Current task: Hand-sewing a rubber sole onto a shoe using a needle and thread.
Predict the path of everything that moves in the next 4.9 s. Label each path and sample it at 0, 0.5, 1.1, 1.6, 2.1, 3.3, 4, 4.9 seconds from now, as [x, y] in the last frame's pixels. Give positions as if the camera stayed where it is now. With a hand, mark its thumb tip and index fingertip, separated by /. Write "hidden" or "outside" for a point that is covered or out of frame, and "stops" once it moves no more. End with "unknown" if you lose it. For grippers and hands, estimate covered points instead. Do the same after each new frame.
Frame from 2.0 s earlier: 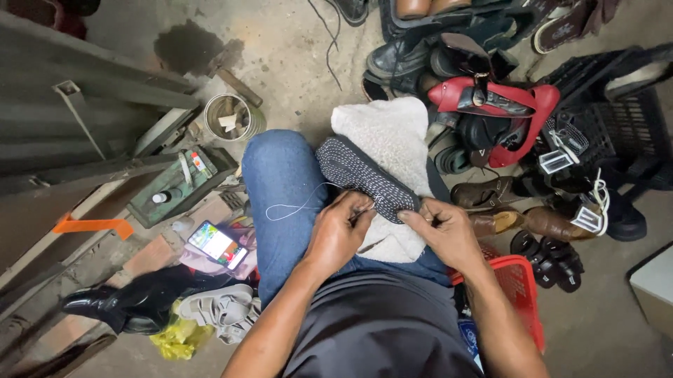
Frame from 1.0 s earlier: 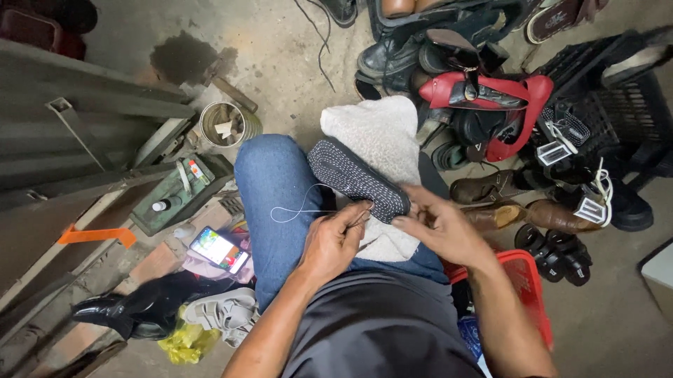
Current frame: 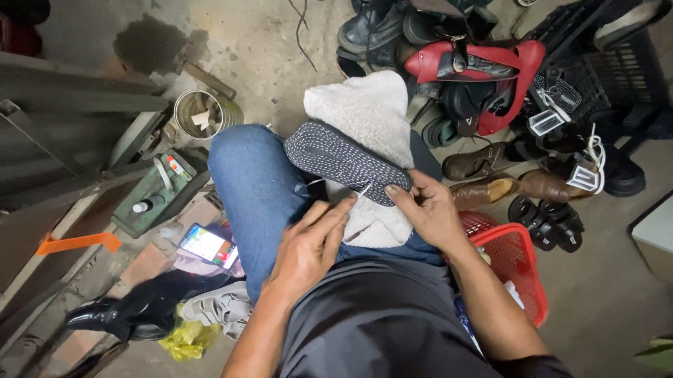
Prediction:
black shoe sole with white stitching: [347, 162] [348, 162] [347, 163] [342, 166] [325, 172] [326, 175] [325, 179] [311, 175]
white sewing thread: [316, 183] hidden hidden hidden [362, 186] [362, 192] [336, 199] [345, 183]
sewing awl needle: [355, 197] [356, 197] [357, 197] [345, 201] [319, 199] hidden [262, 225] [269, 198]
left hand: [344, 219]/[357, 202] [346, 214]/[364, 198] [344, 217]/[364, 198] [329, 220]/[353, 206] [305, 212]/[325, 201] [329, 197]/[321, 219] [291, 227]/[257, 229] [277, 198]/[273, 186]
right hand: [388, 190]/[397, 199] [388, 192]/[395, 196] [387, 193]/[396, 200] [369, 199]/[383, 204] [385, 185]/[384, 189] [370, 196]/[359, 188] [365, 204]/[359, 184] [475, 156]/[488, 175]

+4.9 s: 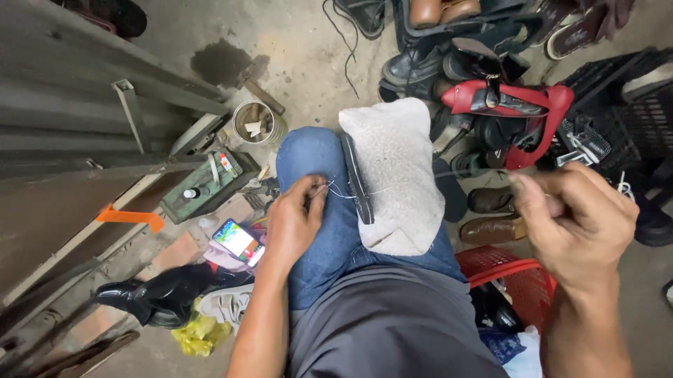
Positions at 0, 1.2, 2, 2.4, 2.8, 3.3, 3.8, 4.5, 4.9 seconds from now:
black shoe sole with white stitching: [356, 178] [356, 183] [397, 193] [404, 208] [385, 215] [383, 220] [382, 172] [379, 187] [370, 181]
white sewing thread: [389, 188] hidden [397, 206] [412, 237] [399, 222] [385, 208] [375, 197] [408, 186] [424, 181]
sewing awl needle: [316, 193] hidden hidden hidden hidden [354, 266] hidden hidden hidden
left hand: [323, 194]/[321, 183] [343, 222]/[332, 243] [391, 220]/[393, 210] [395, 251]/[399, 243] [380, 260]/[376, 255] [365, 262]/[363, 263] [352, 216]/[347, 211] [265, 229]/[256, 215] [359, 212]/[362, 197]
right hand: [519, 178]/[530, 197] [357, 220]/[376, 221] [442, 231]/[427, 246] [455, 261]/[441, 266] [433, 263]/[424, 260] [420, 260]/[430, 263] [401, 194]/[414, 199] [386, 211]/[397, 202] [461, 188]/[460, 200]

